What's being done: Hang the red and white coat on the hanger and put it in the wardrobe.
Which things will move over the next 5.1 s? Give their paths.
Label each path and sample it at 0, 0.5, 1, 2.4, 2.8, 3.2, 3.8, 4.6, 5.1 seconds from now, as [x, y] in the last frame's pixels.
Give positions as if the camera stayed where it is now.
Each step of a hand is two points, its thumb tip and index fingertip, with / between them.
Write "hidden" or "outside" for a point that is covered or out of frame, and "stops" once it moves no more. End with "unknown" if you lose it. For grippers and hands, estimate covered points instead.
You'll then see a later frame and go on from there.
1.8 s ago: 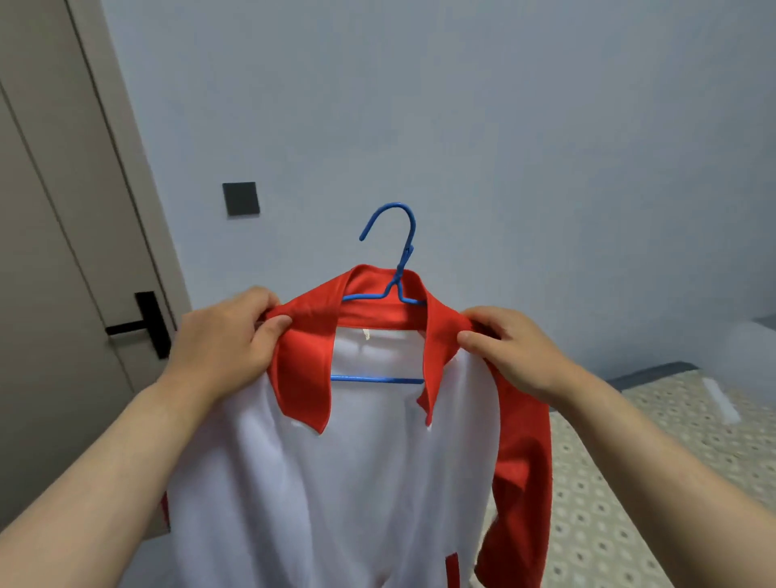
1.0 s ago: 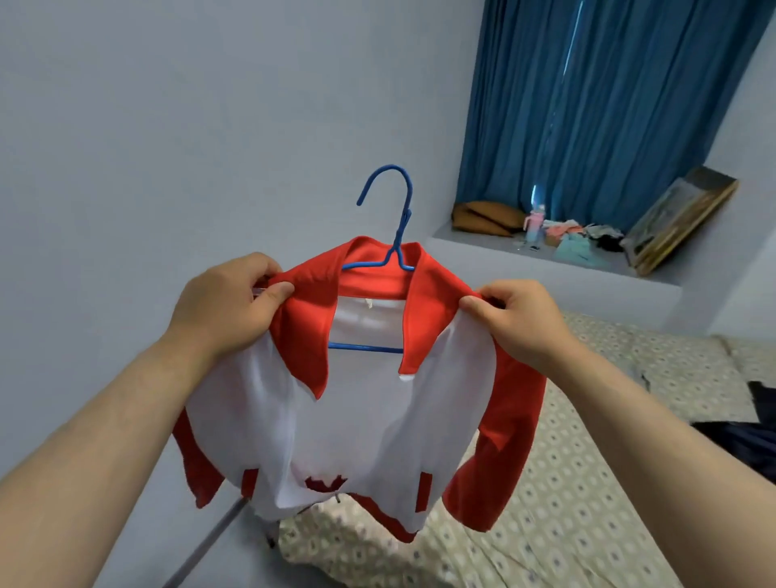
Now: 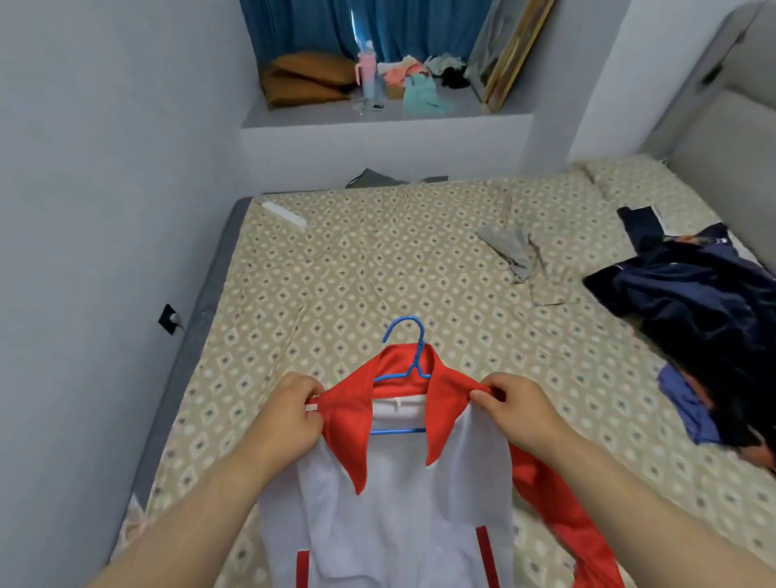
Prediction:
red and white zip jacket: [400, 485] [399, 420] [407, 373] [424, 346] [414, 358] [414, 368] [404, 388] stops
blue clothes hanger: [416, 364] [419, 346] [433, 307] [447, 280] stops
left hand: [308, 416]/[323, 409] [354, 363]/[347, 373] [389, 314]/[377, 317] [402, 284]/[398, 282] [392, 392]/[381, 375] [387, 379]/[382, 373] [382, 398]/[381, 384] [368, 445]/[365, 426] [378, 464]/[364, 433]
right hand: [472, 392]/[479, 406] [456, 373]/[461, 384] [463, 332]/[466, 341] [446, 348]/[457, 337] [446, 345]/[457, 338] [403, 410]/[400, 405] [385, 446]/[389, 439] [383, 457]/[381, 455] [397, 430]/[394, 434]

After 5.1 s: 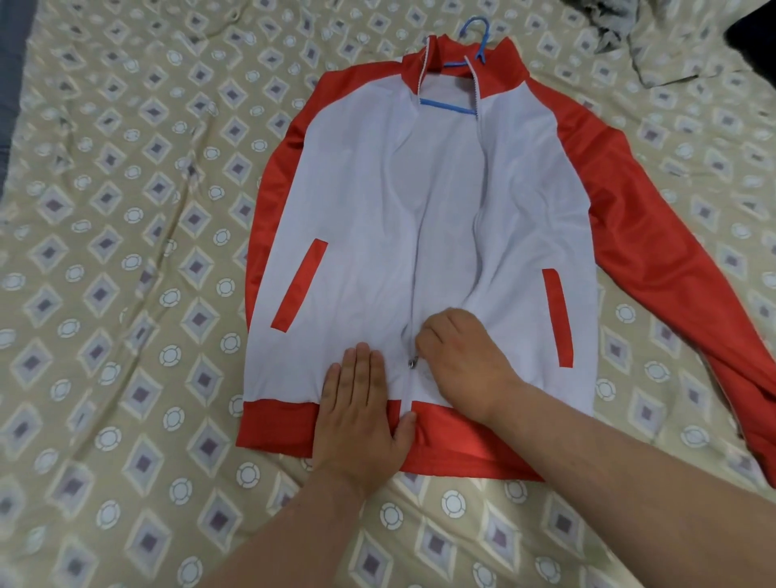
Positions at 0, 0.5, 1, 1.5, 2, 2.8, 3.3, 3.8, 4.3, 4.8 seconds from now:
red and white zip jacket: [436, 255] [429, 260] [427, 252] [441, 219] [441, 211] [444, 222] [437, 218] [439, 215] [446, 232] [440, 233]
left hand: [407, 410]/[369, 354] [406, 416]/[371, 358] [414, 396]/[379, 367] [433, 245]/[399, 207] stops
right hand: [437, 342]/[430, 351] [472, 216]/[462, 220] [456, 229]/[462, 245] [453, 232]/[457, 246] [451, 212]/[451, 207] [426, 156]/[434, 160] [406, 114]/[412, 121] [448, 110]/[450, 108] [439, 225]/[440, 225] [457, 190]/[445, 197]

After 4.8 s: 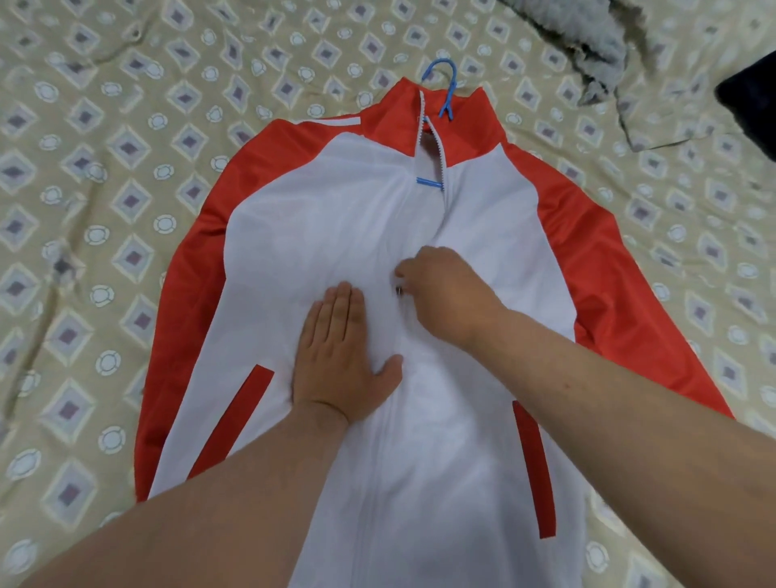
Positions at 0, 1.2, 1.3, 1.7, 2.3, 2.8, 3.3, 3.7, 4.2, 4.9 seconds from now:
red and white zip jacket: [400, 339] [404, 300] [404, 291] [415, 267] [412, 256] [442, 302] hidden hidden hidden hidden
blue clothes hanger: [447, 103] [447, 103] [447, 103] [447, 103] [447, 103] [406, 160] hidden hidden hidden hidden
left hand: [391, 356]/[346, 296] [410, 266]/[376, 219] [411, 268]/[376, 221] [408, 272]/[374, 221] [408, 273]/[375, 220] [413, 265]/[382, 239] unknown
right hand: [420, 288]/[406, 293] [439, 215]/[444, 229] [437, 214]/[445, 230] [448, 124]/[449, 130] [442, 123]/[461, 136] [449, 202]/[466, 209] unknown

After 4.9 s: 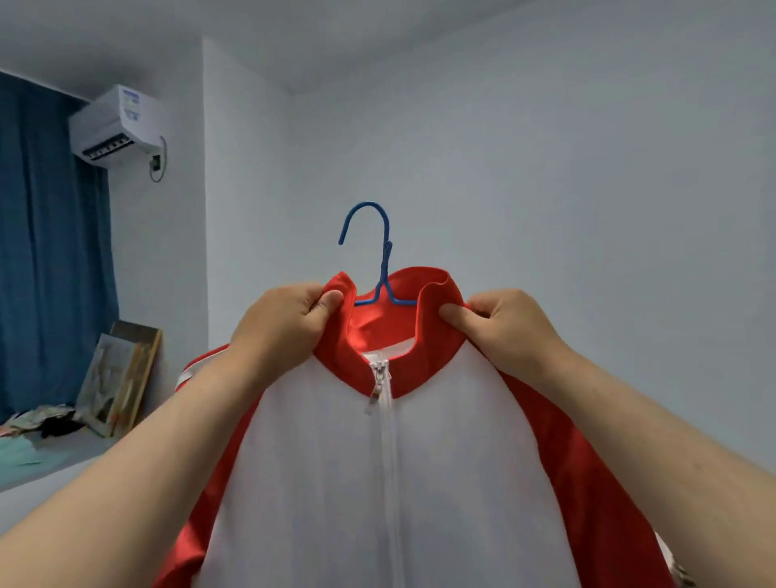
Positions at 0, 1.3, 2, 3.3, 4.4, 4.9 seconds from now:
red and white zip jacket: [388, 461] outside outside outside hidden hidden
blue clothes hanger: [383, 280] outside outside hidden hidden hidden
left hand: [336, 288]/[323, 317] outside outside outside unknown
right hand: [440, 307]/[483, 336] outside outside unknown

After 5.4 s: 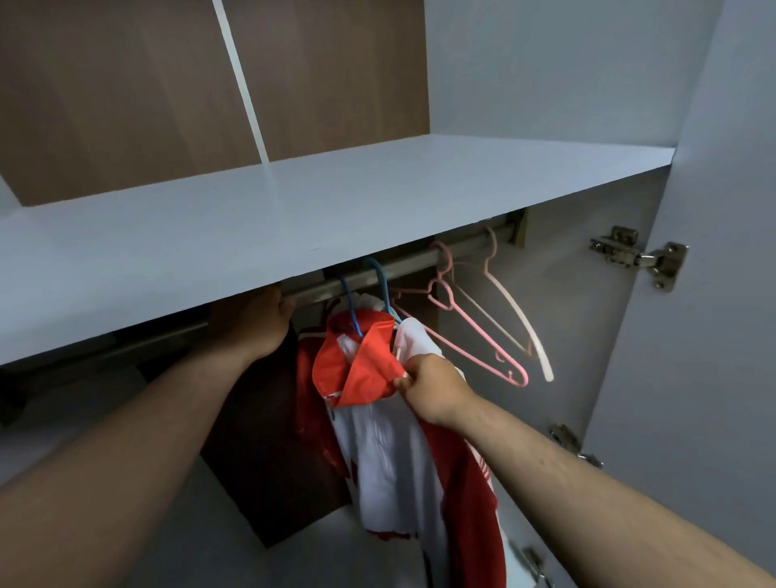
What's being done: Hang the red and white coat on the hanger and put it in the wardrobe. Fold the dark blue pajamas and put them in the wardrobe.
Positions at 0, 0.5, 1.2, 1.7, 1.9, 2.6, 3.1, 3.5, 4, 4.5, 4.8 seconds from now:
red and white zip jacket: [394, 449] [402, 464] [402, 464] [402, 464] [402, 464] hidden hidden hidden hidden hidden hidden
left hand: [290, 294]/[274, 304] [324, 378]/[305, 329] outside unknown
right hand: [399, 377]/[406, 393] [453, 383]/[432, 344] [501, 580]/[448, 521] outside unknown

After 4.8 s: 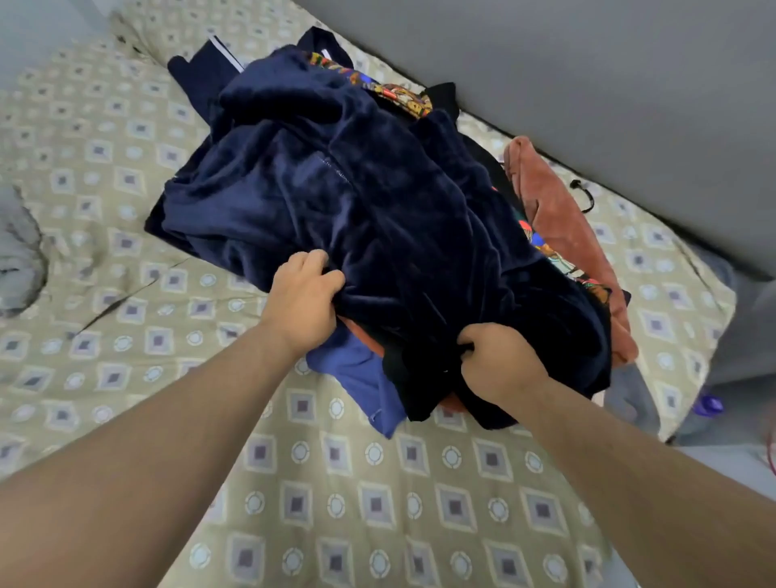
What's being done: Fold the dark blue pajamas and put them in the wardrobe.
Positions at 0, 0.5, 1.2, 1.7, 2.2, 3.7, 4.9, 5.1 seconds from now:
dark blue velvet pajama top: [370, 230] [339, 353] [314, 560] outside outside hidden hidden hidden
left hand: [316, 306]/[325, 302] [315, 417]/[297, 413] outside outside outside unknown
right hand: [472, 355]/[453, 353] [465, 496]/[451, 509] outside outside outside unknown

